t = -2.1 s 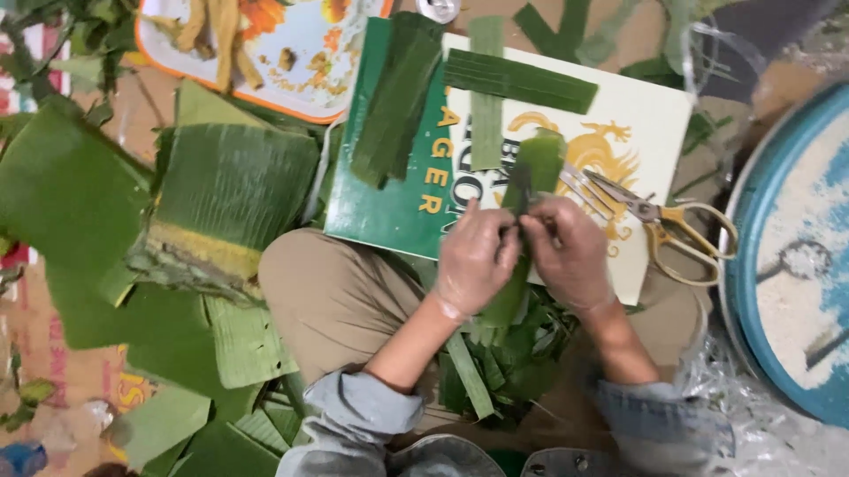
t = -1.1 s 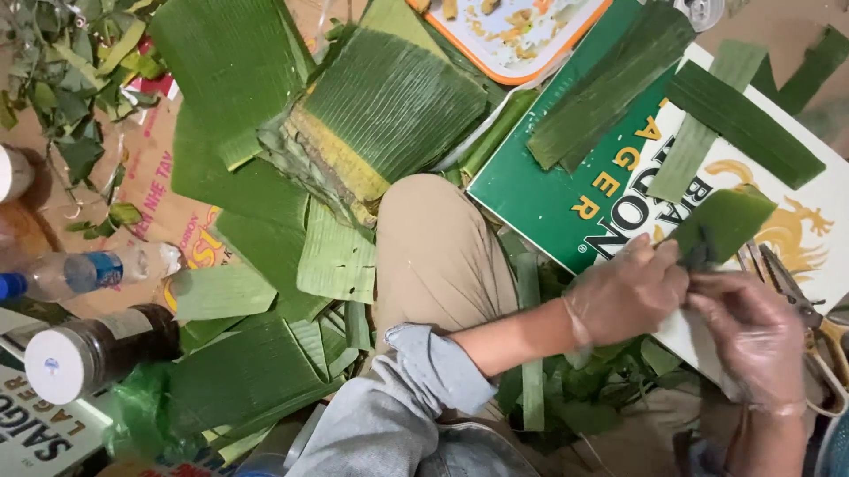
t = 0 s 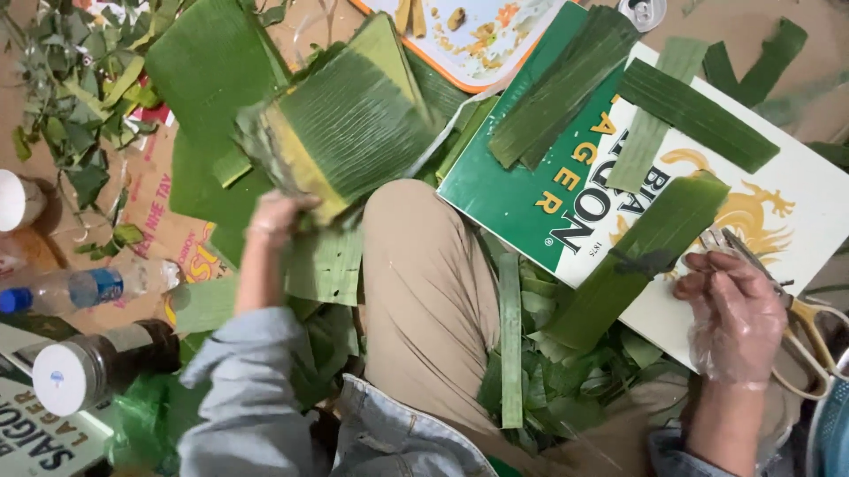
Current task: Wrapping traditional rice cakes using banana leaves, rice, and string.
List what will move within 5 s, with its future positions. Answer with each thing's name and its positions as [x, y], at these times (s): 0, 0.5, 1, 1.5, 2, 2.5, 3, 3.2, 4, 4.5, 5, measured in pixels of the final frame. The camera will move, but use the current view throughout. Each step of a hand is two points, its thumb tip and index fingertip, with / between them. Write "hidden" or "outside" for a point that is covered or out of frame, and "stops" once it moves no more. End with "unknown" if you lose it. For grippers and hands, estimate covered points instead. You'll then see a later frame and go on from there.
banana-leaf rice cake roll: [634, 265] [634, 265] [634, 265] [634, 265] [634, 265] [634, 265] [669, 253] [676, 258] [702, 290] [701, 270] [700, 270]
stack of banana leaf squares: [348, 126] [315, 123] [294, 136] [310, 142] stops
green leaf strip: [722, 70] [722, 70] [722, 70] [713, 99] [695, 122] outside [583, 82] stops
black tie band: [646, 262] [653, 268] [640, 276] [652, 271] [708, 268] [699, 250] [670, 256] [679, 255] [684, 311] [683, 295] [680, 295]
white plastic strip: [451, 130] [432, 206] [303, 283] stops
left hand: [315, 202]/[306, 204] [363, 65]/[347, 43] [393, 124]/[381, 123] [725, 54]/[741, 56] [694, 76]/[698, 72] outside [640, 319]/[636, 256] [647, 314]/[644, 254] [666, 345]/[665, 286] [629, 334]/[639, 290] [646, 336]/[632, 296]
right hand: [719, 277]/[716, 258] [727, 281]/[723, 263] [718, 288]/[708, 272] [712, 289]/[704, 276] [739, 285]/[737, 270] [748, 259]/[742, 242] [709, 223]/[717, 231] [709, 208]/[743, 212] [679, 347]/[678, 326] [717, 252]/[760, 244] [632, 368]/[635, 373]

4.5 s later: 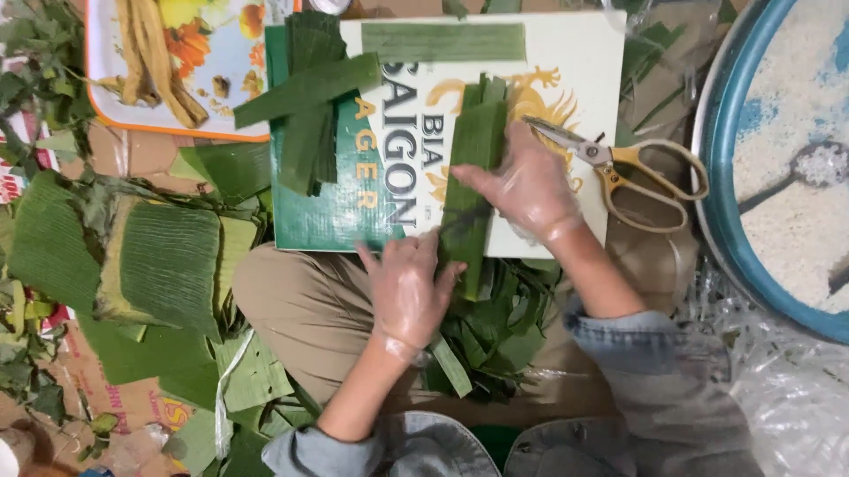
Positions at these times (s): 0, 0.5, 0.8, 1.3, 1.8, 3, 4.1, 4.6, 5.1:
banana-leaf rice cake roll: [471, 188] [478, 186] [471, 184] [473, 193] [478, 182] [490, 327] [509, 204] [513, 216] [509, 213]
small metal snips: hidden hidden [539, 266] [538, 244] stops
left hand: [458, 272]/[439, 233] [464, 267]/[434, 243] [469, 255]/[437, 246] [471, 261]/[442, 227] [456, 246]/[443, 214] [506, 298]/[501, 273] [494, 217]/[504, 182] [489, 221]/[508, 190] [483, 221]/[502, 191]
right hand: [447, 173]/[493, 142] [511, 291]/[519, 293] [537, 289]/[552, 286] [445, 157]/[450, 128] [461, 167]/[458, 129] [396, 173]/[383, 130] unknown

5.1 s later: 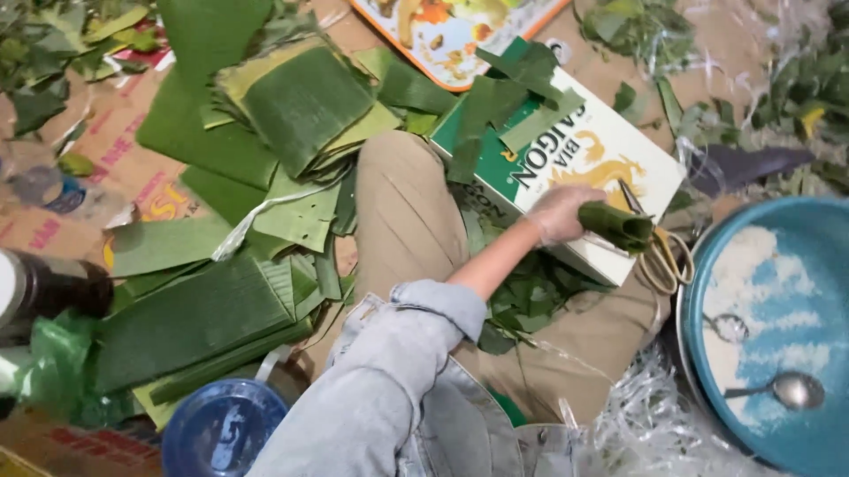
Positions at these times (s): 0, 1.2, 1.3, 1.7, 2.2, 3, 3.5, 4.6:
banana-leaf rice cake roll: [610, 223] [612, 246] [607, 251] [641, 222] [647, 235] [629, 247] [615, 251] [630, 238]
gold-handled scissors: [653, 238] [693, 262] [630, 297] [688, 287] [679, 297] [656, 241] [648, 240] [648, 240]
left hand: [580, 224]/[612, 209] [608, 258]/[638, 231] [600, 261]/[630, 243] [640, 227]/[651, 214] [630, 240]/[650, 225] [657, 261]/[654, 235] [641, 275]/[647, 244] [667, 230]/[655, 217]

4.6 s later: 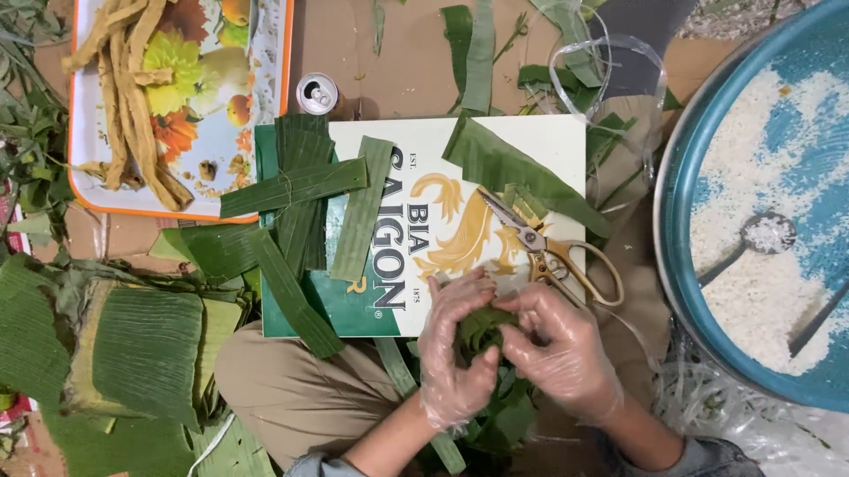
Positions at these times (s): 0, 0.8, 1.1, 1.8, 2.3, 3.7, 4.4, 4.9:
banana-leaf rice cake roll: [483, 331] [472, 332] [458, 319] [513, 374] [483, 330] [469, 328] [470, 320] [473, 321]
pale green leaf strip: [362, 209] [362, 209] [362, 209] [362, 209] [362, 209] [362, 209] [362, 209] [356, 235]
left hand: [499, 346]/[490, 300] [476, 343]/[485, 321] [461, 333]/[479, 312] [471, 338]/[481, 339] [447, 271]/[464, 287] [473, 327]/[476, 304] [475, 345]/[486, 305] [474, 338]/[479, 298]
right hand: [506, 339]/[500, 312] [503, 357]/[488, 303] [508, 330]/[476, 316] [545, 336]/[546, 338] [496, 290]/[475, 271] [488, 349]/[485, 293] [477, 259]/[462, 241] [404, 219]/[400, 219]

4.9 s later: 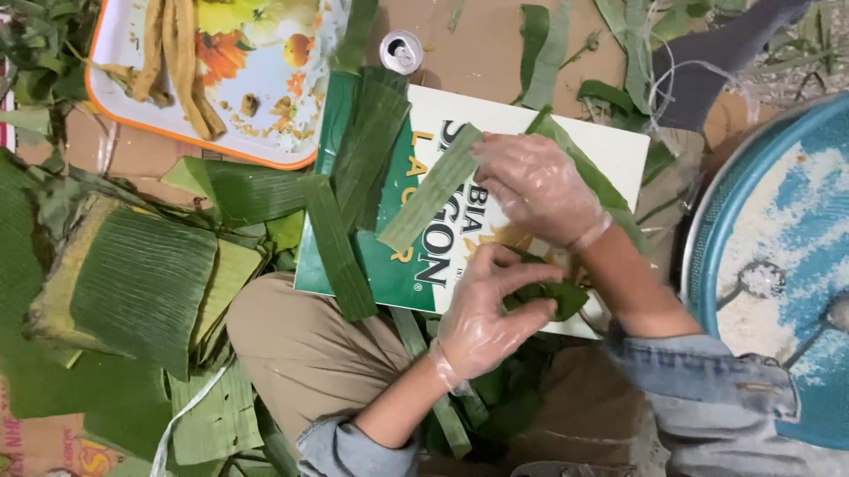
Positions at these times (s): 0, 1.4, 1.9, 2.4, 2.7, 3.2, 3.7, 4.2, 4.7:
banana-leaf rice cake roll: [550, 294] [545, 294] [551, 301] [554, 280] [554, 279] [526, 290] [542, 287] [528, 297] [531, 304]
dark green leaf strip: [338, 248] [338, 248] [338, 248] [338, 248] [341, 232] [546, 303] [561, 308] [546, 306] [533, 299]
pale green leaf strip: [432, 188] [577, 278] [560, 301] hidden hidden hidden hidden hidden hidden
left hand: [548, 311]/[562, 272] [544, 318]/[551, 276] [550, 321]/[539, 255] [564, 301]/[589, 270] [562, 288]/[583, 267] [523, 296]/[535, 283] [515, 310]/[545, 301] [515, 318]/[521, 313] [516, 306]/[520, 258]
right hand: [479, 181]/[473, 180] [545, 336]/[566, 281] [516, 320]/[541, 273] [529, 372]/[520, 329] [335, 241]/[374, 243] [578, 332]/[587, 272] [570, 339]/[574, 293] [560, 351]/[557, 295] [534, 338]/[535, 287]

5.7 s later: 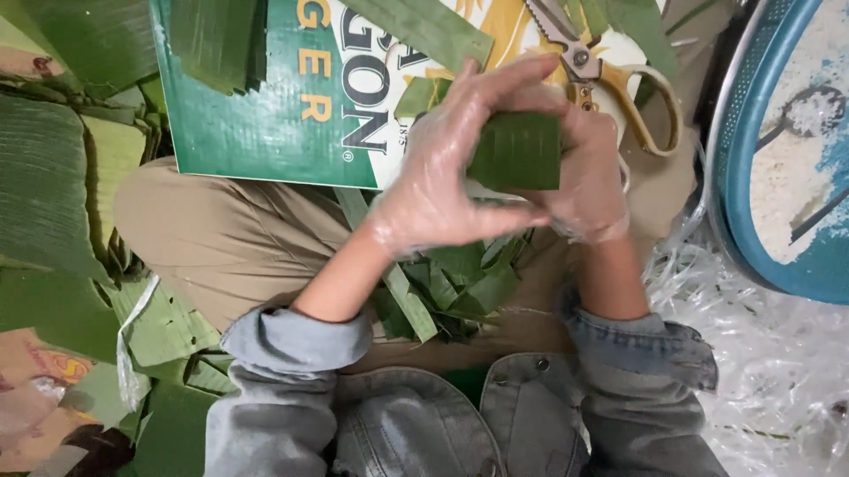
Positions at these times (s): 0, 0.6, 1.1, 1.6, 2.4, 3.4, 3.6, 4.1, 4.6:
banana-leaf rice cake roll: [513, 151] [525, 163] [530, 163] [527, 165] [565, 172] [544, 150] [535, 141] [529, 110] [493, 78]
dark green leaf strip: [513, 151] [525, 165] [530, 165] [526, 165] [565, 172] [546, 151] [537, 141] [534, 110] hidden
clear plastic string: [531, 315] [534, 335] [552, 278] [585, 170] [535, 263] [514, 191] [631, 163] [701, 203] [675, 139]
left hand: [550, 205]/[540, 74] [546, 181]/[545, 132] [540, 186]/[546, 125] [546, 175]/[551, 123] [561, 177]/[571, 128] [528, 111]/[543, 96] [544, 136]/[542, 96] [538, 90]/[515, 56] [527, 120]/[526, 75]
right hand: [495, 181]/[504, 116] [566, 351]/[558, 317] [587, 391]/[586, 391] [592, 183]/[582, 150] [549, 291]/[568, 256] [487, 215]/[480, 182] [595, 193]/[614, 129] [520, 135]/[506, 123] [479, 146]/[471, 141]

